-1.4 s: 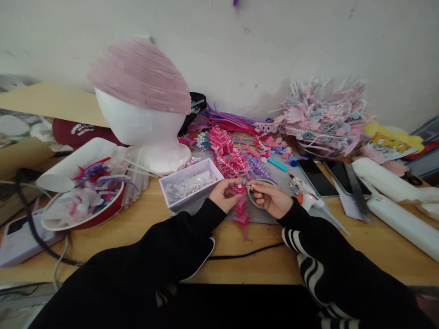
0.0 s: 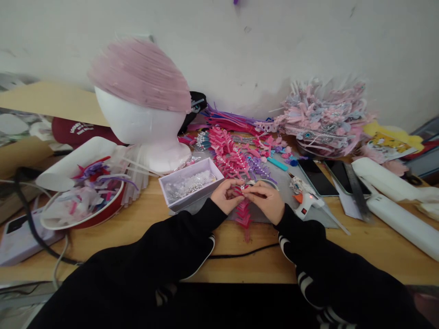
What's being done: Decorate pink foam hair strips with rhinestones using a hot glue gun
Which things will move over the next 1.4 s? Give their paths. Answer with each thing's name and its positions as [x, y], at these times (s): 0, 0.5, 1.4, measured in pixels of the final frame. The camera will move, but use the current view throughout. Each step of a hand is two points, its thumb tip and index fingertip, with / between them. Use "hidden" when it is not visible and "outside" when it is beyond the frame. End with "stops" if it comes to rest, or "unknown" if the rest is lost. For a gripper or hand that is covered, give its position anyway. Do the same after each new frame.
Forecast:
right hand: [246, 194]/[242, 192] [245, 193]/[252, 189] [244, 193]/[254, 191]

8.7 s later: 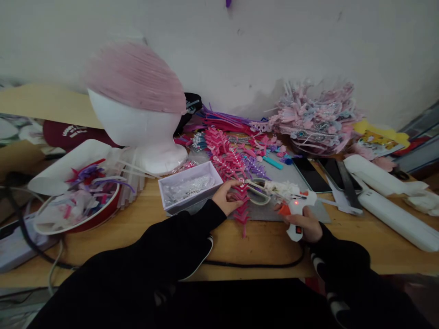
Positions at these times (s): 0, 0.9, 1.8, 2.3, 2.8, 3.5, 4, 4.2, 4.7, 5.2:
white hot glue gun: hidden [282, 206] [284, 204] [289, 197] [294, 189] stops
clear rhinestone: hidden hidden hidden hidden hidden [254, 182] [253, 184] [253, 184] [248, 182] [243, 188]

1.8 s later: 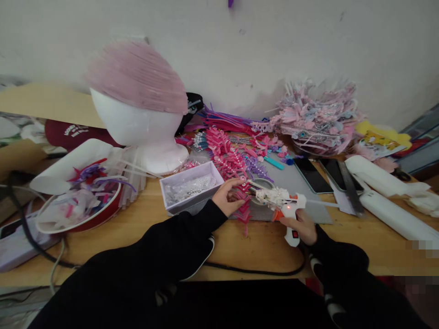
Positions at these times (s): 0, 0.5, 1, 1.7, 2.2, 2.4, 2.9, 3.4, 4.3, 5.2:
white hot glue gun: [287, 205] [292, 197] [297, 189] stops
clear rhinestone: hidden hidden hidden [255, 183] [255, 184] [254, 184] [249, 182] [245, 188] stops

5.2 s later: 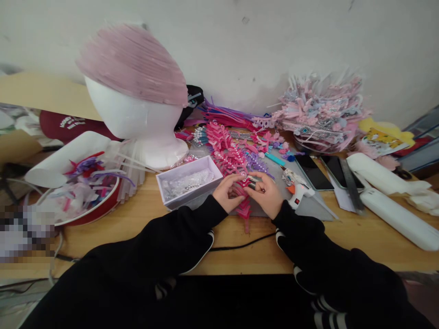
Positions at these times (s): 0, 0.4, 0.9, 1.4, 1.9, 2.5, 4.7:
pink foam hair strip: [244, 202] [244, 199] [243, 197] [242, 195] [243, 194] [239, 187] [244, 192]
white hot glue gun: [298, 187] [298, 187] [295, 187] [293, 187] [304, 177] [279, 194] [296, 181]
clear rhinestone: [244, 175] [241, 172] [240, 172] [239, 171] [239, 170] [234, 165] [239, 168]
left hand: [245, 198]/[245, 179] [245, 196]/[242, 177] [245, 195]/[241, 180] [244, 197]/[241, 178] [245, 196]/[239, 179] [240, 192]/[236, 170] [244, 194]/[238, 174]
right hand: [246, 188]/[248, 176] [272, 169]/[269, 176] [296, 176]/[303, 199] [284, 189]/[296, 200] [300, 180]/[293, 184] [276, 208]/[270, 208] [286, 186]/[290, 197]

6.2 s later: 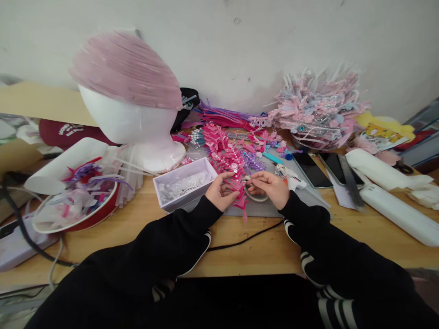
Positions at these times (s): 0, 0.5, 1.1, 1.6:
clear rhinestone: [247, 178] [246, 180] [243, 187] [245, 187]
right hand: [251, 181]/[253, 178] [248, 184]/[247, 183] [247, 191]/[239, 190] [245, 188]/[247, 186]

